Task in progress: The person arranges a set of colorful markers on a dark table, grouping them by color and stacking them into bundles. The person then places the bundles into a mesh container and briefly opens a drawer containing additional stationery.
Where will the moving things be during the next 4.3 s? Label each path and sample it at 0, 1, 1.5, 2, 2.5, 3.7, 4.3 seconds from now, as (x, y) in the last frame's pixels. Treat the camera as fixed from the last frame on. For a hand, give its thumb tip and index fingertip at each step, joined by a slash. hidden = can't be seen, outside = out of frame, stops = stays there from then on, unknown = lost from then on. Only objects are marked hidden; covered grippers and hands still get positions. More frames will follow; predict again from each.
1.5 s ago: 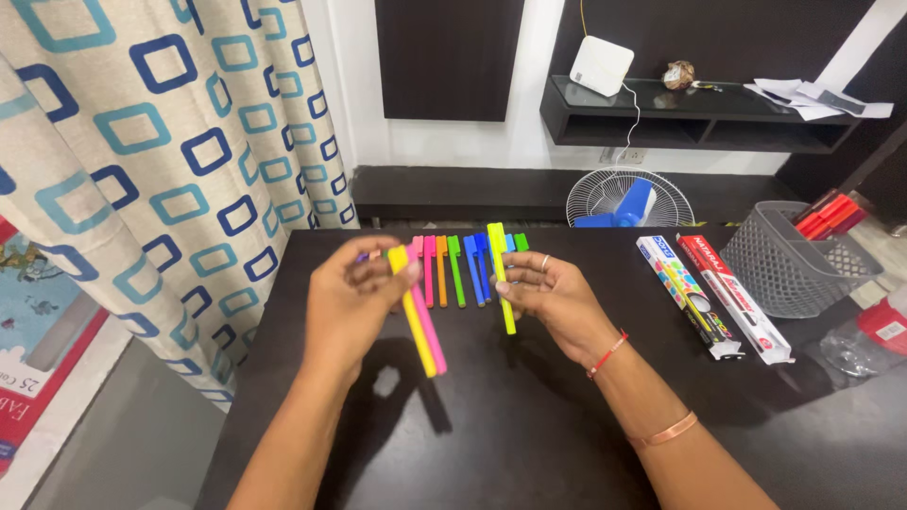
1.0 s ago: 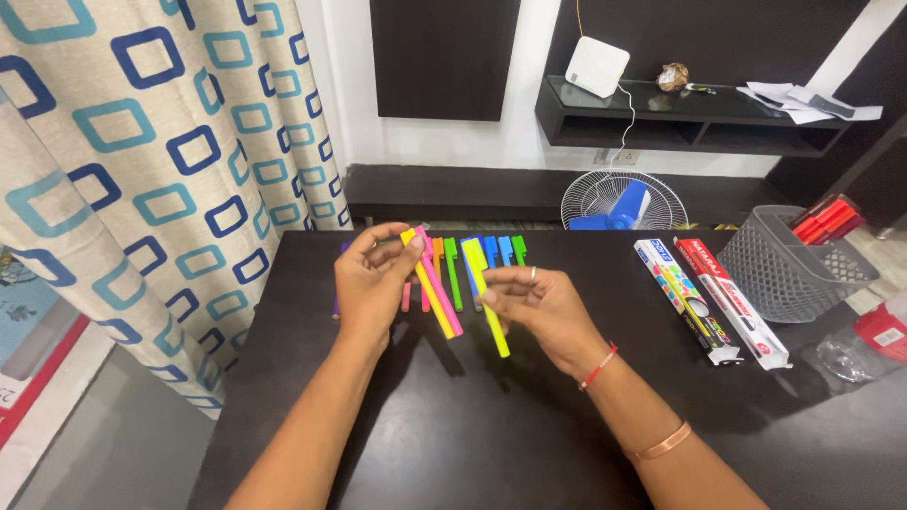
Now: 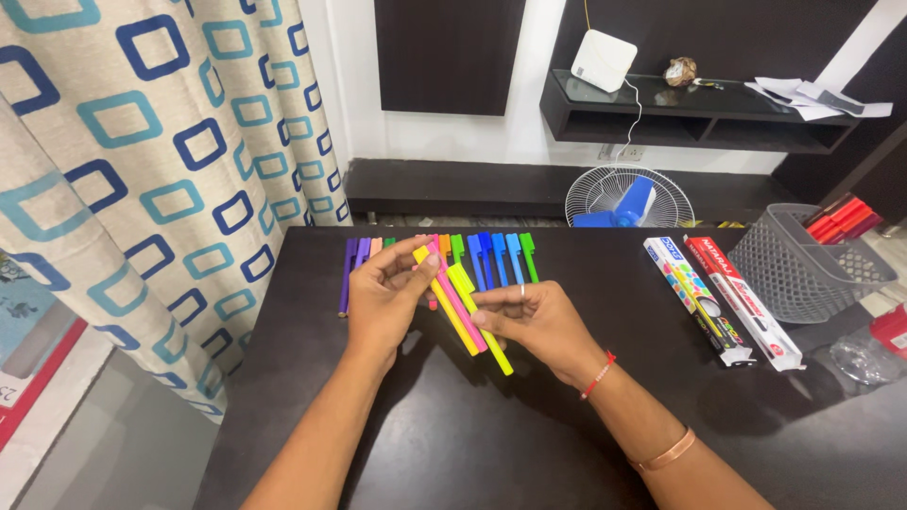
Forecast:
yellow and pink marker pair: (451, 299) (474, 318) (478, 317) (545, 301) (634, 318) (638, 326) (638, 326)
neon yellow marker: (480, 319) (490, 314) (494, 313) (565, 299) (650, 318) (654, 329) (654, 329)
left hand: (434, 261)/(432, 241) (461, 279)/(461, 256) (469, 281)/(466, 256) (493, 295)/(483, 262) (494, 305)/(486, 278) (386, 254)/(379, 242) (343, 273)/(332, 254)
right hand: (478, 319)/(473, 302) (484, 312)/(478, 298) (488, 310)/(483, 298) (551, 279)/(548, 252) (634, 295)/(645, 282) (536, 286)/(543, 279) (443, 354)/(437, 346)

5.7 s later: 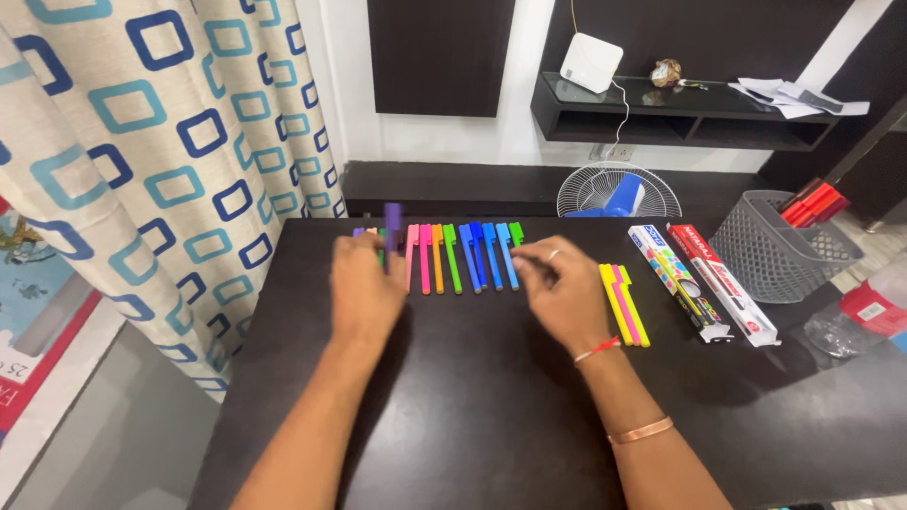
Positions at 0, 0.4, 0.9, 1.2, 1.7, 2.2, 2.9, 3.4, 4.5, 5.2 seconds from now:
yellow and pink marker pair: (621, 305) (621, 305) (630, 307) (627, 304) (632, 285) (605, 266) (593, 281) (594, 277) (641, 300) (645, 310)
neon yellow marker: (633, 305) (634, 290) (634, 276) (634, 276) (642, 272) (620, 262) (606, 276) (606, 272) (655, 298) (655, 302)
dark purple marker: (393, 238) (515, 267) (599, 287) (597, 288) (581, 279) (571, 267) (565, 263) (575, 274) (626, 301) (632, 309)
left hand: (393, 253)/(382, 244) (516, 271)/(509, 263) (602, 290)/(585, 273) (601, 289)/(580, 266) (586, 284)/(550, 237) (576, 274)/(534, 218) (568, 274)/(531, 216) (579, 286)/(550, 224) (574, 279)/(544, 242) (575, 278)/(553, 245)
right hand: (517, 262)/(514, 252) (633, 252)/(641, 243) (621, 281)/(661, 270) (612, 289)/(656, 275) (626, 264)/(643, 255) (601, 251)/(613, 217) (582, 267)/(587, 233) (583, 263)/(589, 228) (636, 278)/(654, 262) (646, 281)/(661, 274)

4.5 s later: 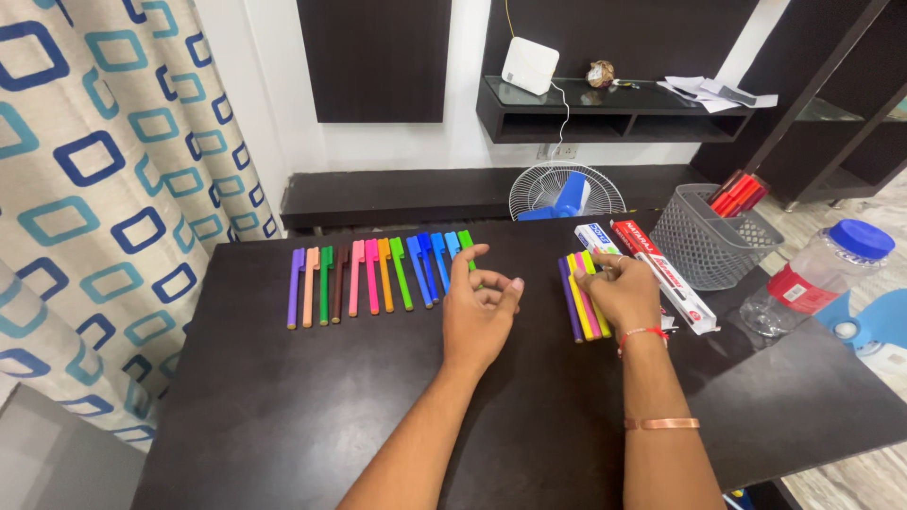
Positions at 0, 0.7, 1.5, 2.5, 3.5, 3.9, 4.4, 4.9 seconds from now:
yellow and pink marker pair: (585, 297) (590, 306) (586, 307) (586, 307) (581, 285) (579, 278) stops
neon yellow marker: (598, 295) (597, 300) (597, 306) (597, 306) (592, 283) (590, 275) (585, 272) (586, 268)
dark purple marker: (571, 299) (577, 307) (571, 307) (571, 307) (573, 303) (574, 301) (563, 278) (563, 279)
light purple marker: (295, 288) (295, 288) (295, 288) (291, 269) (399, 221) (519, 289) (521, 300) (517, 297)
left hand: (517, 284)/(485, 248) (518, 283)/(494, 251) (368, 244)/(365, 235) (294, 280)/(272, 278) (400, 241)/(390, 229) (523, 282)/(512, 270) (526, 295)/(494, 252) (517, 285)/(487, 249)
right hand: (579, 276)/(596, 257) (589, 277)/(603, 269) (465, 288)/(462, 278) (457, 300)/(451, 290) (546, 268)/(555, 257) (567, 281)/(597, 259) (560, 292)/(598, 273) (561, 296)/(591, 263)

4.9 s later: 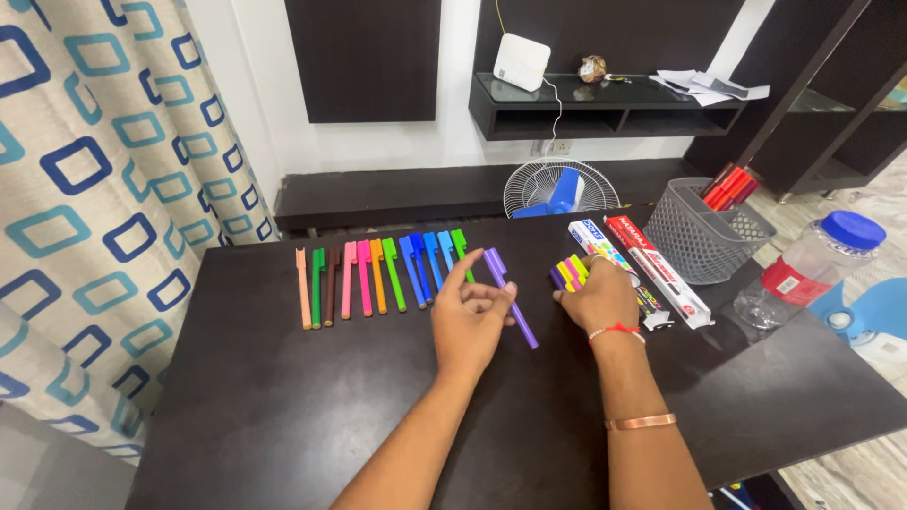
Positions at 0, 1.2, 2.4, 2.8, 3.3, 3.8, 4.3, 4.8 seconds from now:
yellow and pink marker pair: (571, 275) (526, 302) (522, 293) (515, 299) (514, 301) (490, 283) (494, 278) (511, 287)
neon yellow marker: (581, 268) (537, 296) (534, 289) (530, 295) (527, 297) (503, 277) (508, 273) (527, 287)
dark purple marker: (558, 279) (515, 306) (515, 303) (506, 309) (503, 307) (482, 292) (481, 280) (499, 287)
light purple marker: (512, 299) (492, 290) (506, 306) (498, 312) (495, 311) (473, 296) (472, 283) (490, 287)
left hand: (511, 287)/(480, 251) (487, 277)/(460, 242) (508, 295)/(487, 253) (510, 299)/(483, 251) (503, 295)/(485, 253) (485, 283)/(452, 241) (487, 273)/(441, 234) (500, 277)/(470, 242)
right hand: (556, 296)/(586, 262) (512, 276)/(511, 260) (512, 263)/(511, 252) (505, 275)/(511, 241) (499, 277)/(501, 245) (501, 284)/(501, 277) (504, 280)/(498, 266) (519, 273)/(516, 242)

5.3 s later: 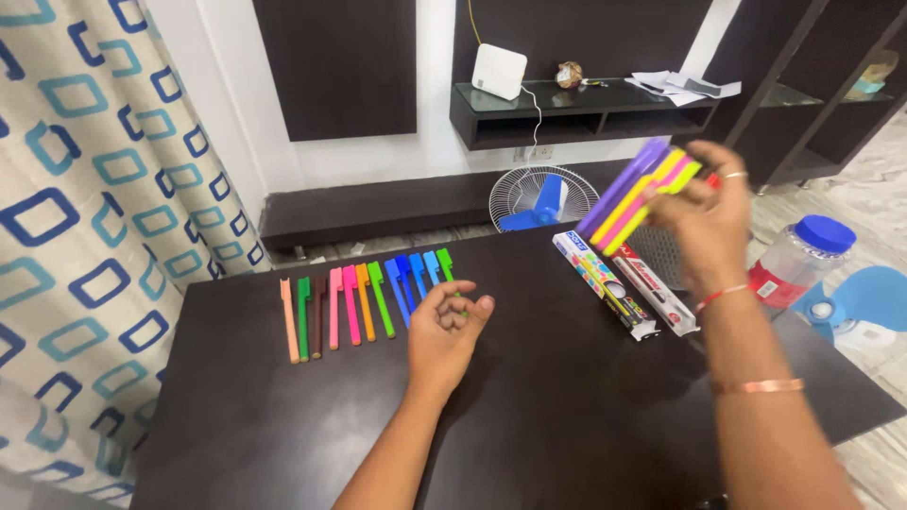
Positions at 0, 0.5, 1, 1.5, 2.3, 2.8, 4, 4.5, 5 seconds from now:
yellow and pink marker pair: (639, 201) (732, 165) (720, 178) (710, 194) (703, 194) stops
neon yellow marker: (652, 208) (746, 169) (732, 182) (720, 198) (712, 196) stops
dark purple marker: (629, 195) (725, 160) (712, 173) (701, 189) stops
light purple marker: (619, 190) (719, 154) (707, 169) (695, 187) stops
peach marker: (289, 320) (289, 320) (289, 320) (289, 320) (289, 320) (289, 320) (289, 320) (278, 308) (262, 296)
left hand: (489, 300)/(475, 288) (489, 302)/(481, 301) (490, 299)/(483, 303) (490, 297)/(483, 304) (490, 300)/(484, 305) (475, 290)/(470, 295) (270, 318)/(284, 306) (292, 314)/(276, 301) (265, 301)/(237, 279)
right hand: (649, 195)/(690, 146) (746, 152)/(778, 129) (727, 174)/(754, 153) (703, 200)/(732, 183) (535, 204)/(541, 183) (459, 277)/(464, 268) (460, 288)/(462, 273) stops

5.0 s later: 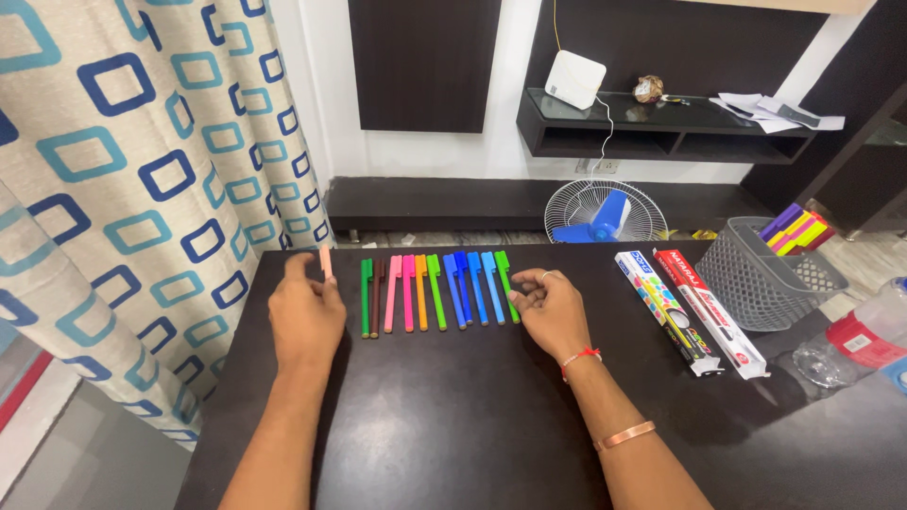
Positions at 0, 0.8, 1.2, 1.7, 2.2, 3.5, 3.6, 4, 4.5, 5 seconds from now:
peach marker: (327, 275) (430, 290) (471, 321) (448, 302) (421, 288) (432, 294) (434, 295) (437, 297) (459, 316) (592, 296)
bright green marker: (507, 286) (514, 281) (526, 286) (535, 279) (480, 290) (458, 316) (458, 316) (461, 314) (469, 312) (602, 295)
left hand: (331, 279)/(309, 255) (422, 289)/(418, 248) (464, 315)/(471, 285) (441, 299)/(426, 252) (413, 284)/(389, 234) (425, 294)/(407, 238) (426, 296)/(410, 238) (428, 299)/(413, 240) (455, 313)/(446, 256) (443, 296)/(422, 252)
right hand: (511, 295)/(515, 279) (517, 299)/(512, 292) (522, 305)/(534, 302) (536, 287)/(544, 271) (484, 306)/(480, 285) (461, 329)/(459, 313) (462, 327)/(457, 311) (461, 326)/(458, 309) (467, 324)/(466, 308) (595, 304)/(606, 289)

